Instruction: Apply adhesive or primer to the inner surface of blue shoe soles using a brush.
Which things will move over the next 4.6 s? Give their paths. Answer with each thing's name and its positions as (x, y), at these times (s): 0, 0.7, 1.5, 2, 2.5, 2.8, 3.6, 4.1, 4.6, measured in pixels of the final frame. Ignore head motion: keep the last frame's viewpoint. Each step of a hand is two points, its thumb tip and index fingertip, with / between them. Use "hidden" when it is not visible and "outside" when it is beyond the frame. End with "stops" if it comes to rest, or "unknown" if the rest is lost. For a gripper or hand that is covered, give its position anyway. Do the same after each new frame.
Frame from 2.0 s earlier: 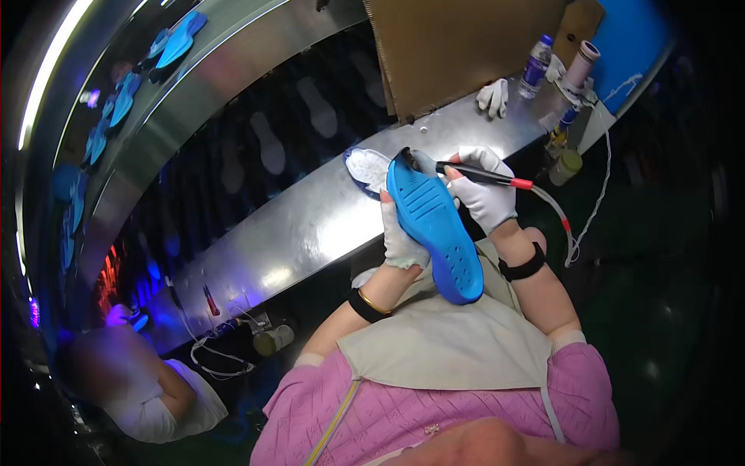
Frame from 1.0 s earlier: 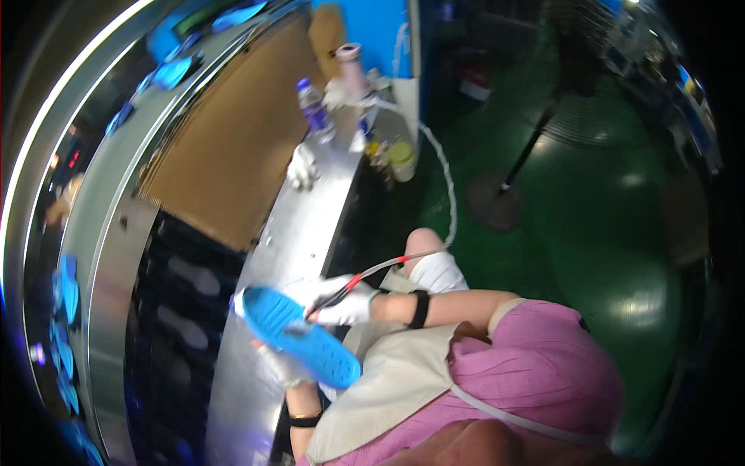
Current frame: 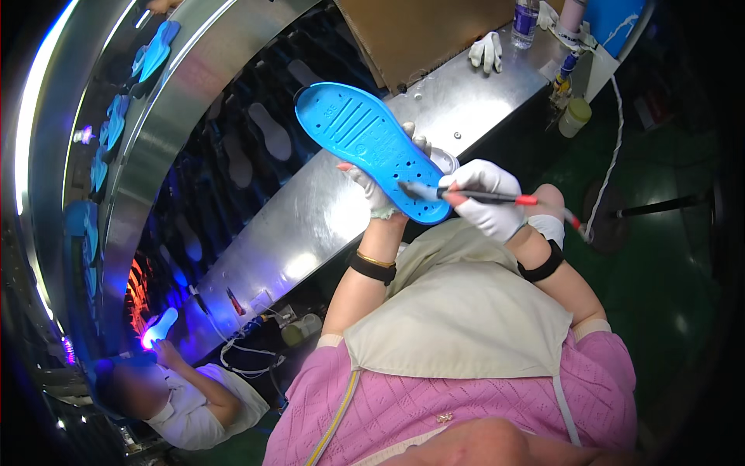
black brush with red tape and feed tube: (471, 195) (465, 196) (459, 193) (471, 181) (477, 179) (480, 154) (447, 202) (456, 211) (467, 204)
blue shoe sole: (375, 149) (367, 149) (400, 143) (417, 147) (391, 145) (346, 163) (408, 193) (389, 180) (399, 158)
left hand: (331, 172)/(390, 121) (328, 178)/(385, 125) (364, 143)/(416, 136) (409, 110)/(429, 135) (379, 120)/(398, 134) (294, 138)/(349, 122) (364, 176)/(423, 155) (343, 164)/(395, 145) (358, 174)/(409, 142)
right hand: (448, 197)/(453, 189) (443, 207)/(446, 195) (435, 219)/(434, 210) (452, 199)/(454, 191) (458, 195)/(457, 190) (467, 164)/(466, 147) (432, 201)/(428, 193) (436, 218)/(434, 208) (443, 207)/(446, 201)

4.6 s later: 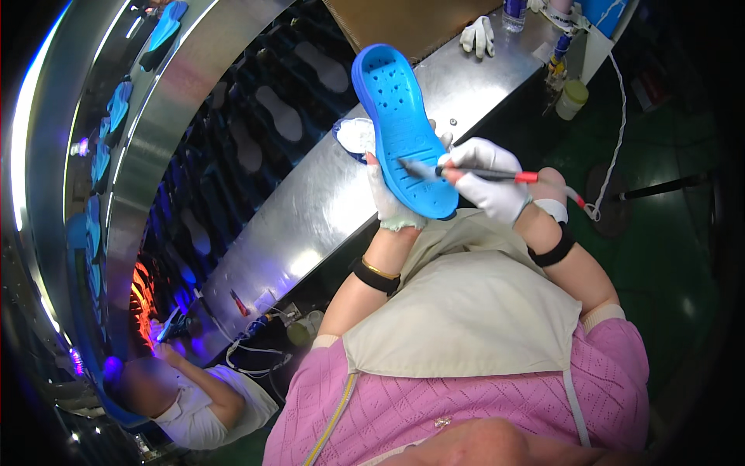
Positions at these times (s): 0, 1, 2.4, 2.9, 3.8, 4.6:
black brush with red tape and feed tube: (471, 172) (463, 207) (463, 147) (457, 129) (558, 125) (491, 140)
blue shoe sole: (403, 134) (395, 106) (400, 122) (405, 127) outside outside
blue shoe sole: (164, 31) (164, 31) (164, 31) (164, 31) (164, 31) (148, 55)
left hand: (364, 150)/(411, 119) (346, 120)/(406, 101) (352, 136)/(402, 117) (350, 146)/(407, 122) outside (132, 104)/(127, 91)
right hand: (448, 176)/(450, 170) (441, 218)/(443, 208) (436, 153)/(436, 150) (432, 125)/(432, 127) (530, 124)/(546, 111) (472, 146)/(480, 129)

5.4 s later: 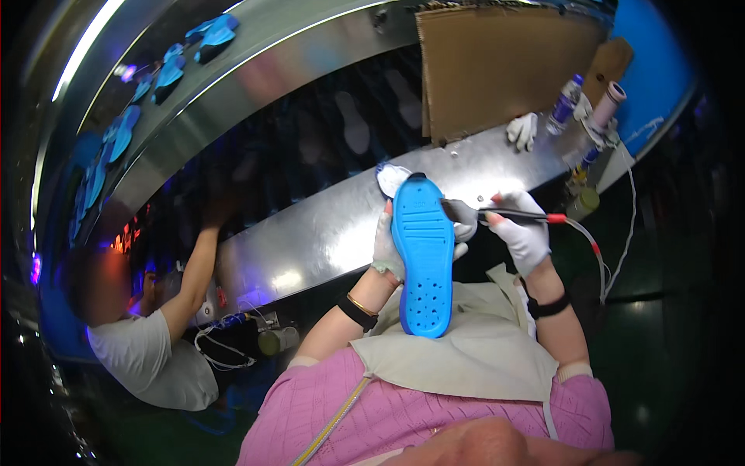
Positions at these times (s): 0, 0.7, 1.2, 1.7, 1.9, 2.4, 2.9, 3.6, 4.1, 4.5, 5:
black brush with red tape and feed tube: (506, 213) (480, 212) (466, 261) (485, 254) (479, 253) (478, 250) (471, 259) (478, 253) (500, 239) (498, 220) (485, 231)
blue shoe sole: (424, 254) (443, 248) (423, 254) (434, 242) (422, 223) (400, 204) (422, 197) (436, 217) (419, 187) (417, 230) (438, 250)
left hand: (384, 199)/(441, 198) (398, 200)/(435, 193) (389, 203)/(434, 198) (407, 235)/(451, 229) (390, 224)/(451, 215) (362, 215)/(426, 184) (385, 205)/(447, 189) (438, 188)/(450, 201) (395, 175)/(419, 179) (394, 213)/(432, 206) (402, 224)/(449, 219)
right hand: (491, 216)/(494, 201) (457, 218)/(460, 202) (451, 260)/(453, 251) (471, 255)/(473, 250) (460, 250)/(462, 243) (459, 253)/(460, 246) (454, 270)/(458, 257) (460, 263)/(466, 260) (481, 247)/(483, 244) (478, 219)/(483, 211) (458, 233)/(461, 226)

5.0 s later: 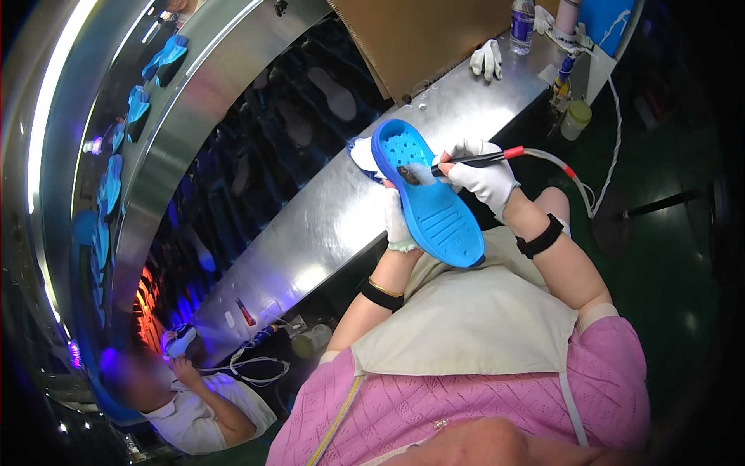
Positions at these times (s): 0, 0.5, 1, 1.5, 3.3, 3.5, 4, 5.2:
black brush with red tape and feed tube: (468, 162) (459, 207) (472, 178) (464, 208) (450, 195) (453, 169) (443, 149) (523, 165)
blue shoe sole: (426, 196) (402, 180) (397, 170) (387, 143) (388, 139) (390, 152) (393, 160) outside
left hand: (382, 181)/(430, 163) (362, 169)/(404, 147) (350, 172)/(396, 143) (352, 172)/(399, 139) (351, 143)/(403, 136) (351, 163)/(393, 144) (350, 174)/(401, 146) outside
right hand: (440, 172)/(441, 165) (441, 212)/(439, 203) (448, 187)/(448, 181) (441, 209)/(446, 202) (428, 194)/(426, 187) (427, 171)/(428, 172) (425, 144)/(420, 150) (499, 168)/(511, 156)

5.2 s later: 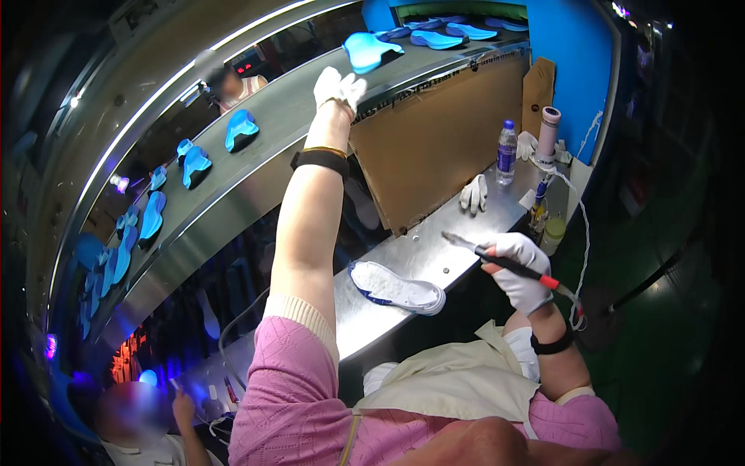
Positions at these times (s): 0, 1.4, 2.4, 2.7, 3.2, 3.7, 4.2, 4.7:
black brush with red tape and feed tube: (503, 261) (468, 269) (455, 287) (444, 279) (436, 303) (433, 331) (456, 327) (444, 335)
blue shoe sole: (241, 128) (375, 337) (396, 333) (414, 324) (427, 328) (403, 330) (400, 316) (369, 295)
left hand: (324, 70)/(342, 71) (322, 265)/(340, 278) (348, 306)/(395, 295) (356, 303)/(402, 284) (371, 303)/(410, 289) (356, 298)/(403, 287) (365, 315)/(417, 296) (332, 309)/(381, 270)
right hand: (488, 265)/(494, 255) (456, 274)/(457, 262) (440, 292)/(440, 280) (425, 284)/(427, 273) (419, 306)/(417, 291) (422, 333)/(420, 327) (436, 333)/(438, 326) (425, 337)/(429, 332)

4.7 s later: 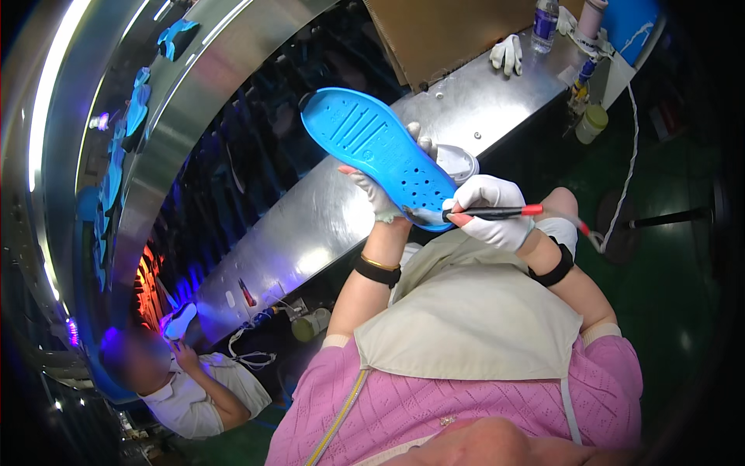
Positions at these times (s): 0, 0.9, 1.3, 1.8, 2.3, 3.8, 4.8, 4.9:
black brush with red tape and feed tube: (480, 212) (480, 198) (488, 175) (497, 153) (482, 166) (485, 202) (468, 202) (464, 204)
blue shoe sole: (381, 155) (429, 158) (429, 159) (381, 174) (446, 189) (411, 132) (443, 141) (445, 143)
left hand: (336, 177)/(396, 122) (424, 120)/(443, 132) (426, 120)/(437, 128) (343, 145)/(400, 140) (400, 168)/(452, 155) (363, 163)/(421, 129) (389, 132)/(427, 133) (391, 132)/(423, 133)
right hand: (456, 212)/(461, 206) (461, 217)/(464, 208) (471, 193)/(474, 188) (478, 160)/(479, 146) (458, 168)/(459, 157) (453, 205)/(456, 197) (446, 217)/(445, 200) (446, 219)/(444, 203)

